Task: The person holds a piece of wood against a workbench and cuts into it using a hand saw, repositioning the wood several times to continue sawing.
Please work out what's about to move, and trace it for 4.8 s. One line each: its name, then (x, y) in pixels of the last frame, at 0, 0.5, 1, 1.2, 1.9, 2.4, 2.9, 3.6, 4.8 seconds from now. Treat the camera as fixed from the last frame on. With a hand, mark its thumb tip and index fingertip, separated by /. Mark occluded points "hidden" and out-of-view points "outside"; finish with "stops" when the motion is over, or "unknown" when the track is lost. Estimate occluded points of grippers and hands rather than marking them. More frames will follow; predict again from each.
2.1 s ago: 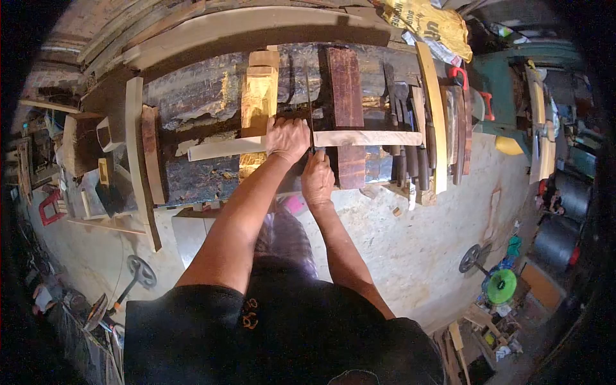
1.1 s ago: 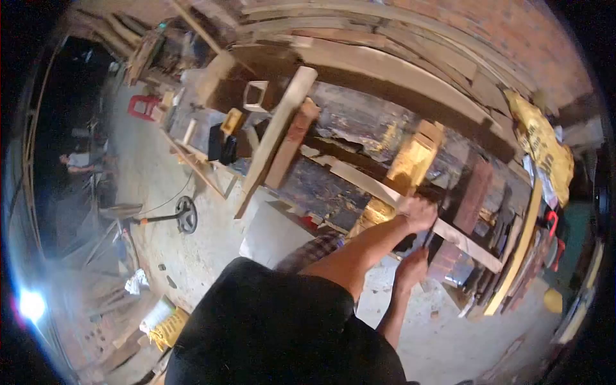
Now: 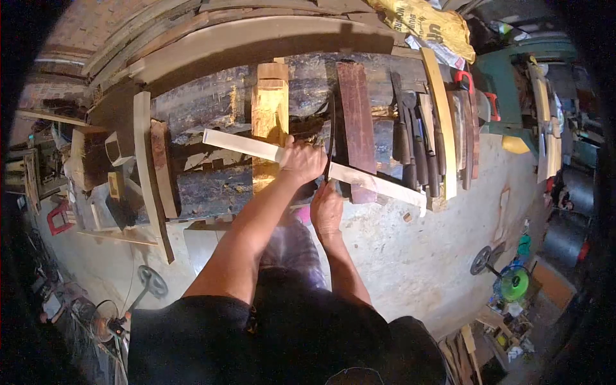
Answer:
long pale wood strip: (320, 167) (322, 151) (323, 145) (324, 144) (328, 144) (329, 144) (328, 143) (328, 130) (315, 132)
thin dark hand saw: (331, 144) (322, 130) (323, 139) (325, 138) (324, 135) (325, 145) (323, 125) (322, 111) (321, 126)
left hand: (321, 152)/(312, 161) (319, 132)/(312, 139) (321, 126)/(313, 137) (318, 126)/(310, 138) (319, 126)/(310, 137) (320, 127)/(310, 139) (320, 128)/(311, 139) (320, 113)/(312, 124) (316, 123)/(312, 129)
right hand: (321, 183)/(325, 189) (323, 166)/(327, 170) (325, 179)/(328, 184) (328, 179)/(332, 181) (328, 171)/(332, 175) (324, 189)/(329, 193) (325, 164)/(327, 168) (325, 151)/(330, 155) (324, 152)/(327, 158)

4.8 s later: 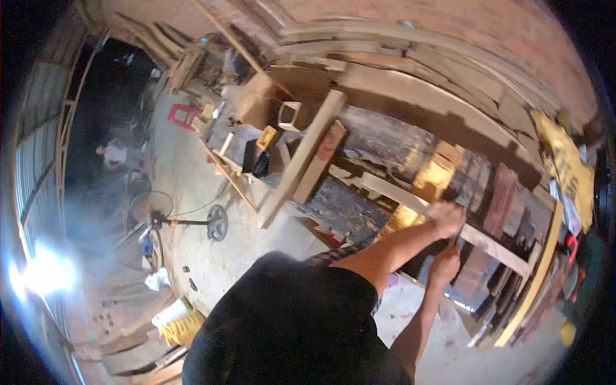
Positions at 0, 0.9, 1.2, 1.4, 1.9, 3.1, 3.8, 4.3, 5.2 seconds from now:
left hand: (460, 219)/(454, 221) (463, 215)/(453, 221) (462, 215)/(452, 222) (462, 210)/(453, 216) (461, 214)/(454, 218) (465, 208)/(453, 216) stops
right hand: (450, 244)/(448, 251) (451, 246)/(456, 246) (451, 246)/(456, 247) (451, 246)/(455, 247) (450, 247)/(452, 250) (450, 250)/(449, 254) (450, 253)/(450, 257) (453, 245)/(453, 249) (447, 264)/(448, 267)

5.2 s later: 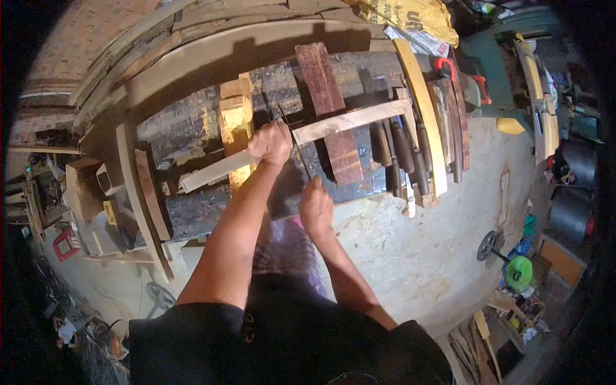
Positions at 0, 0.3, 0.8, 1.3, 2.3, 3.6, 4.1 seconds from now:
thin dark hand saw: (296, 147) (296, 147) (288, 130) (291, 134) (287, 124) (290, 134) (291, 133)
right hand: (309, 183)/(314, 183) (309, 180)/(312, 181) (298, 162)/(302, 163) (304, 166)/(307, 168) (300, 159)/(304, 162) (304, 171)/(308, 169) (300, 165)/(304, 168)

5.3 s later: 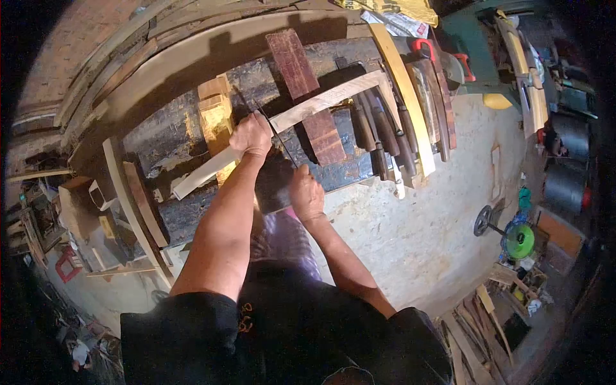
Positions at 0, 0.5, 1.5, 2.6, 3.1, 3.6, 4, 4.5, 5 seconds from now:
long pale wood strip: (275, 124) (279, 112) (272, 125) (282, 141) stops
thin dark hand saw: (279, 140) (285, 126) (342, 108) (289, 138) (284, 118) (288, 138) (289, 138) (286, 127) (282, 116)
reddish-brown wood block: (307, 94) (307, 94) (317, 102) (342, 122) stops
left hand: (255, 113)/(256, 126) (260, 99)/(258, 112) (259, 107)/(257, 120) (276, 121)/(274, 132) (275, 123)/(272, 136) (276, 124)/(272, 136) (277, 122)/(272, 135) (276, 122)/(271, 136) (277, 121)/(272, 131)
right hand: (295, 171)/(302, 175) (300, 156)/(310, 156) (326, 158)/(355, 155) (301, 181)/(306, 183) (293, 167)/(296, 166) (297, 183)/(300, 179) (297, 185)/(300, 180) (295, 177)/(300, 173) (293, 167)/(295, 162)

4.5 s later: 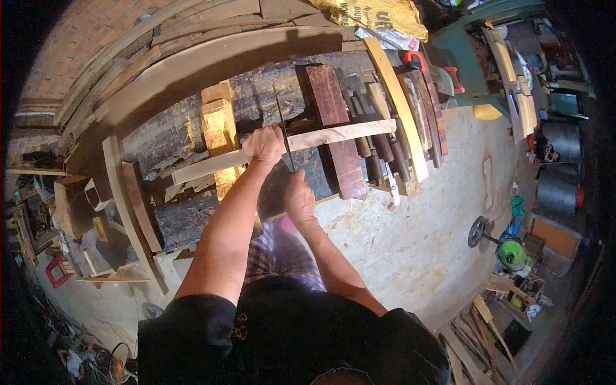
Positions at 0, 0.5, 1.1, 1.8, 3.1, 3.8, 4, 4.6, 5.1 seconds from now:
long pale wood strip: (284, 144) (284, 145) (285, 144) (287, 144) (289, 148) (272, 149) (278, 147) stops
thin dark hand saw: (285, 133) (282, 121) (286, 139) (288, 154) (324, 180) (289, 162) (283, 150) (282, 150) (279, 123)
left hand: (276, 127)/(271, 141) (276, 126)/(271, 136) (276, 127)/(271, 139) (274, 125)/(270, 136) (290, 140)/(280, 140) (273, 136)/(268, 140) stops
right hand: (294, 182)/(298, 178) (291, 171)/(294, 166) (294, 182)/(297, 176) (300, 202)/(301, 195) (314, 221)/(316, 221) (288, 205)/(292, 205) (287, 195)/(292, 192) (288, 196)/(292, 194) (285, 175)/(289, 170)

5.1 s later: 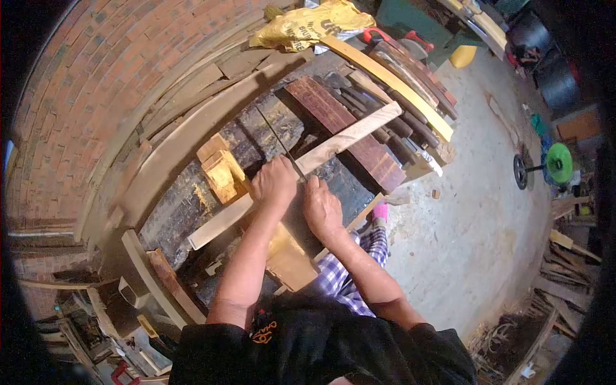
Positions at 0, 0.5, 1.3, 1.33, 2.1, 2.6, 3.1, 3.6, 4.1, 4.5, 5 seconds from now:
long pale wood strip: (296, 169) (292, 174) stops
thin dark hand saw: (283, 146) (296, 165) (306, 176) (303, 172) (296, 162) (285, 146) (298, 168) (297, 165) (282, 144) (282, 146) (300, 170)
right hand: (315, 197)/(316, 189) (320, 211)/(321, 207) (330, 221)/(333, 218) (327, 216)/(330, 212) (319, 208)/(322, 206) (312, 194)/(316, 194) (322, 213)/(327, 212) (323, 212)/(326, 209) (310, 192)/(315, 190) (311, 192)/(316, 193) (327, 215)/(329, 212)

